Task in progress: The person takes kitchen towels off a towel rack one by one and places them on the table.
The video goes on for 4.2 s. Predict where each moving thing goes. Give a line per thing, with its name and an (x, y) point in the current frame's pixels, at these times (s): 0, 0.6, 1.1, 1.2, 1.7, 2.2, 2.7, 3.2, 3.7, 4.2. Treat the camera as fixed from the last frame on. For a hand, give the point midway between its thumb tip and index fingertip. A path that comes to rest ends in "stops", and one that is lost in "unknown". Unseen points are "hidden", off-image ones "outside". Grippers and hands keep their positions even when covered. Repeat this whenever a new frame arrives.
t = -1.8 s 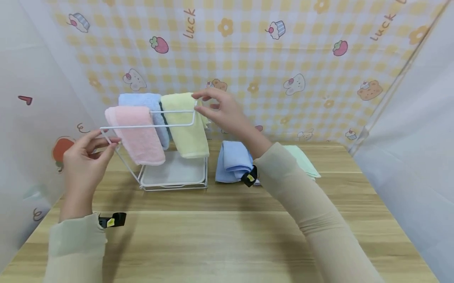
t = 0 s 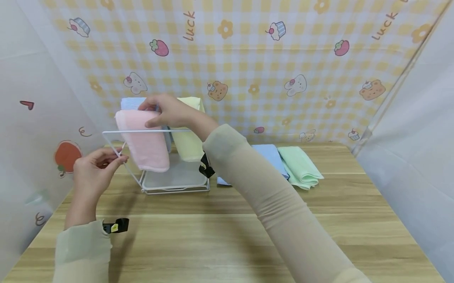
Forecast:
pink towel: (145, 140) (154, 138) (159, 135) (163, 134) (176, 127) (178, 112) (188, 97) (206, 86) (229, 92) (245, 117)
right hand: (137, 117) (146, 115) (151, 109) (157, 109) (175, 100) (188, 86) (207, 78) (233, 72) (253, 74) (263, 97)

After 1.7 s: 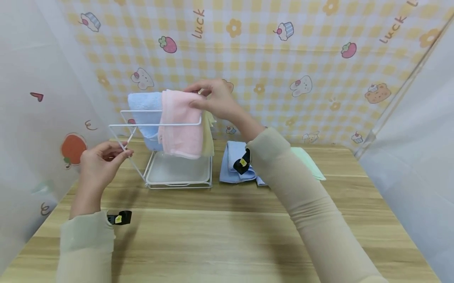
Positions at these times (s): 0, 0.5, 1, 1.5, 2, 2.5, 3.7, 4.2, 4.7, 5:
pink towel: (182, 123) (186, 108) (196, 94) (215, 83) (237, 90) (251, 115) (255, 184) (251, 208) (246, 207) (246, 206)
right hand: (183, 96) (196, 84) (215, 76) (241, 71) (262, 73) (270, 96) (258, 159) (251, 182) (246, 177) (245, 177)

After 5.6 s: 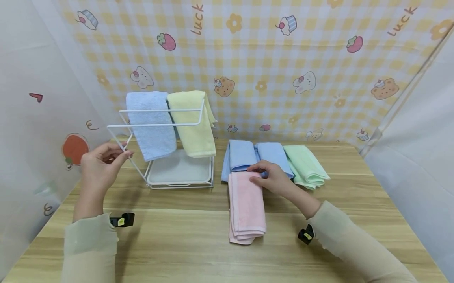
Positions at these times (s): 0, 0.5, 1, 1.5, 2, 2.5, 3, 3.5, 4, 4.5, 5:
pale yellow towel: (193, 123) (193, 123) (193, 123) (193, 123) (193, 123) (193, 123) (192, 126) (194, 125) (193, 120) (192, 114) (195, 107)
right hand: (246, 175) (247, 173) (244, 155) (231, 120) (202, 91) (183, 91) (180, 97) (182, 97) (184, 90) (190, 82) (200, 78)

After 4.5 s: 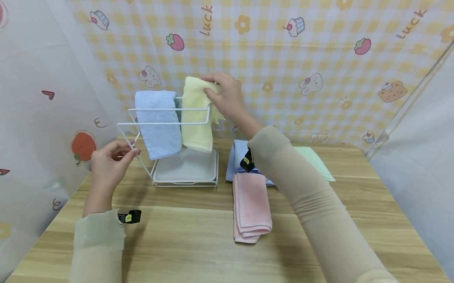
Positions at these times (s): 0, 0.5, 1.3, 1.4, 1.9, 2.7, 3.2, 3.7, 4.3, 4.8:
pale yellow towel: (199, 113) (203, 106) (213, 94) (215, 93) (221, 87) (240, 78) (254, 83) (272, 101) (285, 143) (299, 172)
right hand: (198, 82) (208, 78) (227, 69) (229, 68) (240, 68) (270, 60) (287, 60) (296, 74) (297, 112) (303, 135)

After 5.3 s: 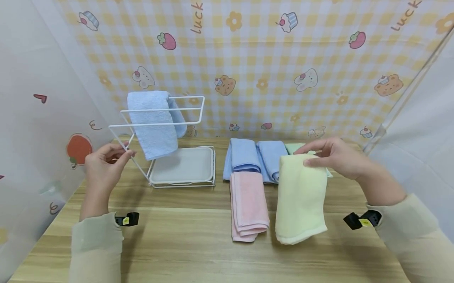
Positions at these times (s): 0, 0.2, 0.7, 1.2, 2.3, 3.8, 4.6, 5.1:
pale yellow towel: (302, 198) (300, 209) (288, 203) (285, 201) (281, 230) stops
right hand: (297, 160) (294, 169) (284, 167) (281, 165) (259, 135) (169, 92) (158, 96) (159, 98)

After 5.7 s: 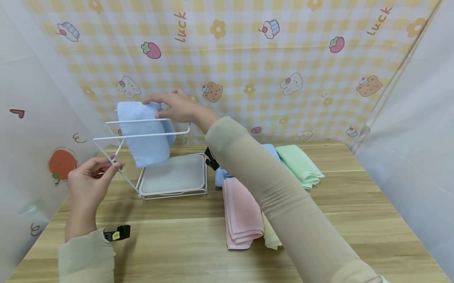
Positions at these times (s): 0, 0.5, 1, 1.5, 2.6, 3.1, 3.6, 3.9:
light blue terry towel: (145, 134) (155, 132) (160, 131) (162, 131) (166, 122) (174, 115) (179, 101) (181, 98)
right hand: (144, 108) (154, 109) (159, 107) (158, 105) (166, 95) (180, 90) (196, 85) (204, 87)

